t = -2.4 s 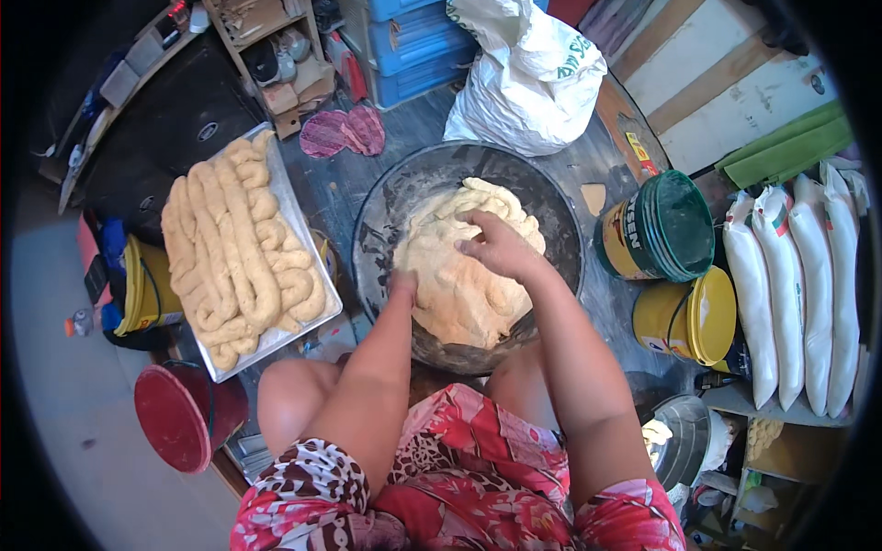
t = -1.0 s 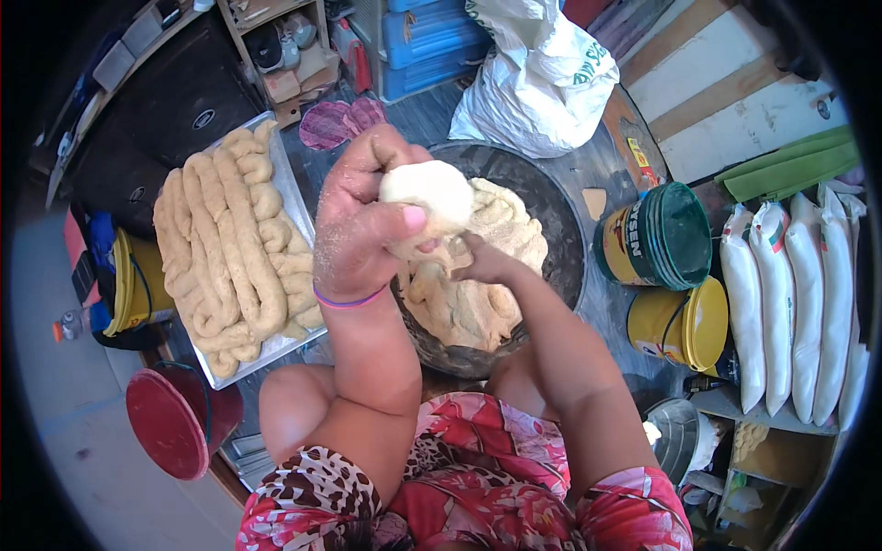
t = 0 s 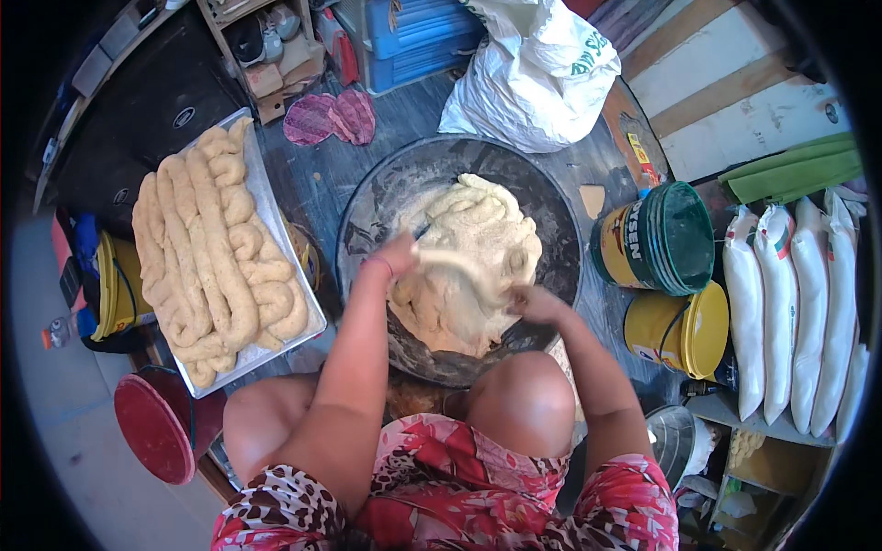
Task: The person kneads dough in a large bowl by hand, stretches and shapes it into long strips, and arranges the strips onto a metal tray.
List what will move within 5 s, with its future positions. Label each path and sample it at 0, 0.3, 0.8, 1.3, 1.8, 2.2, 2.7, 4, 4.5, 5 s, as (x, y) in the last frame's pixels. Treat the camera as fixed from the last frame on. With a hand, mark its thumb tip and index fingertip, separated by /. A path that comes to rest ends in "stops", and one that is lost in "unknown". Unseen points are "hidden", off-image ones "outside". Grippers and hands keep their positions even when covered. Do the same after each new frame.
long dough strip: (466, 264) (442, 292) (451, 274) (472, 321) (461, 318) (478, 316) (446, 266) (489, 336) (590, 158) (91, 363)
left hand: (415, 257)/(413, 239) (426, 304)/(418, 266) (419, 305)/(410, 277) (414, 301)/(405, 276) (426, 288)/(413, 267) (456, 335)/(453, 321) (419, 264)/(416, 246) (512, 325)/(508, 272) (447, 313)/(441, 279) unknown
right hand: (506, 304)/(505, 278) (461, 318)/(451, 281) (490, 309)/(487, 283) (453, 333)/(438, 311) (453, 335)/(446, 311) (517, 293)/(522, 280) (469, 293)/(473, 266) (506, 304)/(497, 278) (826, 231)/(811, 105) (216, 261)/(151, 209)

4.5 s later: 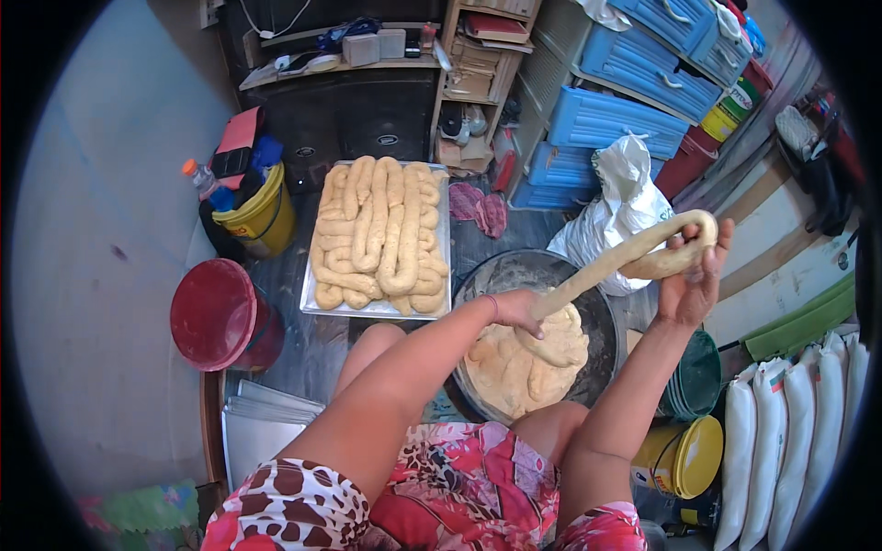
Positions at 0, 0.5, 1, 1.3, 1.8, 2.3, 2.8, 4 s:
long dough strip: (634, 248) (341, 196) (288, 282) (311, 303) (309, 297) (327, 235) (343, 223) (352, 214)
left hand: (537, 333)/(538, 316) (308, 162)/(314, 154) (249, 265)/(243, 250) (239, 324)/(236, 304) (273, 273)/(269, 257) (328, 168)/(333, 159) (346, 163)/(350, 154) (387, 173)/(401, 163)
right hand: (708, 249)/(719, 218) (463, 224)/(449, 176) (345, 264)/(337, 255) (331, 264)/(330, 248) (338, 254)/(340, 232) (353, 286)/(348, 241) (354, 285)/(342, 244) (337, 281)/(341, 262)

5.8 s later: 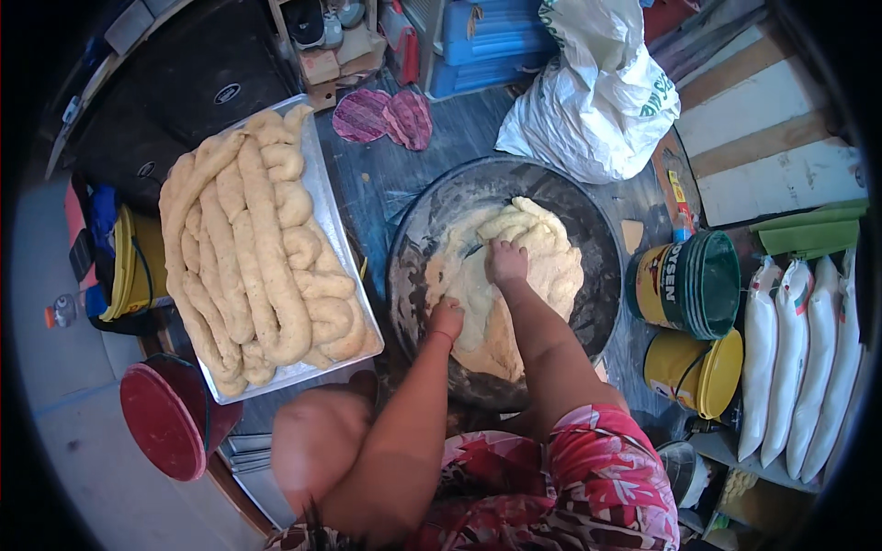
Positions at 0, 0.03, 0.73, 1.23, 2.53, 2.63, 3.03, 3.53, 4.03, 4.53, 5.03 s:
long dough strip: (502, 237) (502, 236) (507, 323) (603, 260) (559, 275) (556, 282) (536, 311) (490, 309) (500, 288) (605, 295) (511, 290)
left hand: (458, 305)/(454, 301) (462, 306)/(457, 302) (490, 321)/(482, 297) (556, 280)/(550, 268) (474, 331)/(469, 317) (479, 343)/(474, 325) (483, 372)/(477, 351) (485, 371)/(475, 351) (486, 368)/(475, 351) (485, 382)/(483, 354) (455, 290)/(450, 283)
right hand: (491, 257)/(495, 242) (492, 258)/(496, 245) (525, 314)/(520, 308) (697, 251)/(689, 241) (562, 276)/(580, 260) (547, 288)/(562, 269) (553, 290)/(570, 281) (498, 326)/(515, 290) (508, 266)/(510, 245) (659, 296)/(652, 262) (568, 260)/(580, 248)

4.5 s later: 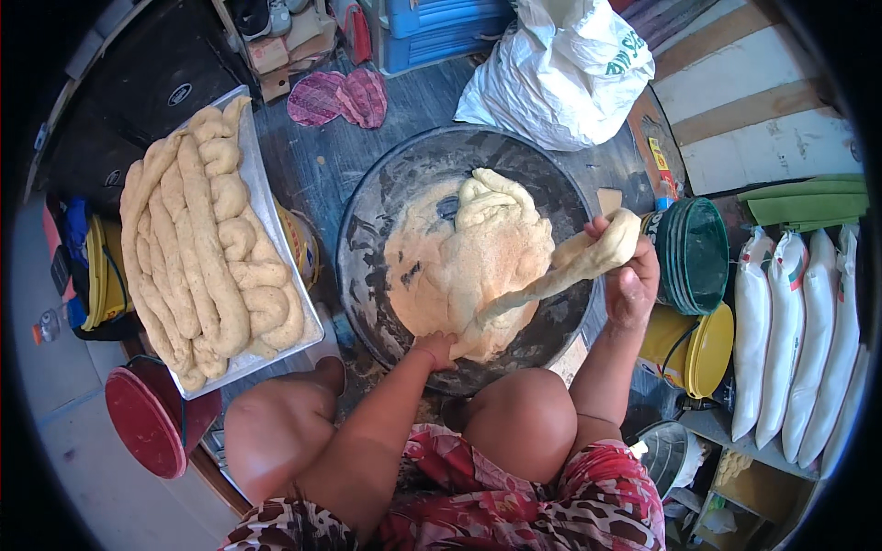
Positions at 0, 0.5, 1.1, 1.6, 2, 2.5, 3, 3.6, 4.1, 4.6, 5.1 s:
long dough strip: (572, 269) (472, 267) (475, 271) (471, 292) (458, 330) (473, 320) (492, 341) (283, 200) (96, 322) (158, 429) (64, 284)
left hand: (454, 364)/(453, 334) (414, 269)/(410, 263) (440, 314)/(437, 286) (437, 334)/(433, 306) (437, 344)/(432, 320) (445, 333)/(437, 312) (524, 333)/(515, 284) unknown
right hand: (625, 269)/(616, 230) (536, 233)/(549, 219) (512, 300)/(526, 285) (493, 335)/(513, 311) (472, 340)/(473, 302) (519, 295)/(536, 273) (538, 318)/(538, 300) (395, 331)/(396, 314) (337, 265)/(331, 244) unknown

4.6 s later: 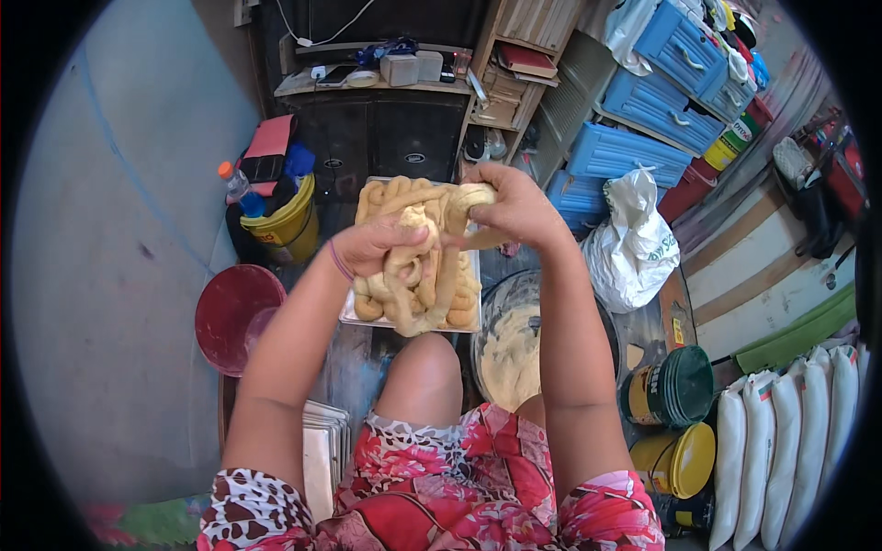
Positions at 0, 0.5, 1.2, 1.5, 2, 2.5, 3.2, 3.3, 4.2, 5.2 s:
long dough strip: (434, 282) (441, 191) (357, 260) (398, 262) (431, 255) (403, 265) (423, 263) (401, 270) stops
left hand: (427, 219)/(448, 231) (368, 66)/(414, 80) (380, 187)/(371, 186) (469, 197)/(457, 189) (417, 166)/(424, 168) (364, 237)/(354, 225) (444, 249)/(442, 228) (498, 268)/(497, 247) (521, 375)/(518, 376) (532, 355)/(529, 360)
right hand: (475, 211)/(471, 191) (468, 319)/(477, 307) (448, 283)/(449, 265) (460, 273)/(479, 244) (493, 247)/(498, 238) (445, 272)/(458, 244) (455, 273)/(474, 243) (490, 267)/(508, 244) (534, 396)/(543, 395) (552, 383)/(553, 376)

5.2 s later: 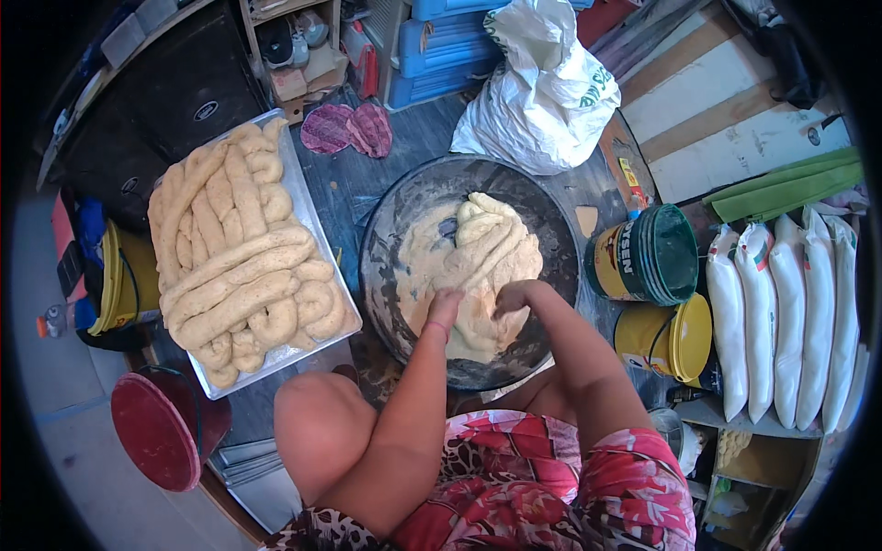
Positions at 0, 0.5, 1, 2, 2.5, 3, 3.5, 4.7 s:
long dough strip: (485, 264) (482, 273) (489, 255) (485, 285) (485, 285) (485, 285) (480, 289) (574, 270)
left hand: (459, 284)/(458, 287) (432, 300)/(428, 299) (444, 299)/(442, 298) (446, 342)/(439, 335) (416, 314)/(414, 317) (421, 304)/(422, 309) (434, 320)/(430, 319) (584, 265)/(577, 234)
right hand: (498, 312)/(497, 295) (501, 239)/(526, 238) (516, 212)/(515, 206) (495, 349)/(506, 338) (416, 334)/(439, 331) (441, 336)/(443, 334) (489, 277)/(491, 263) (593, 220)/(575, 189)

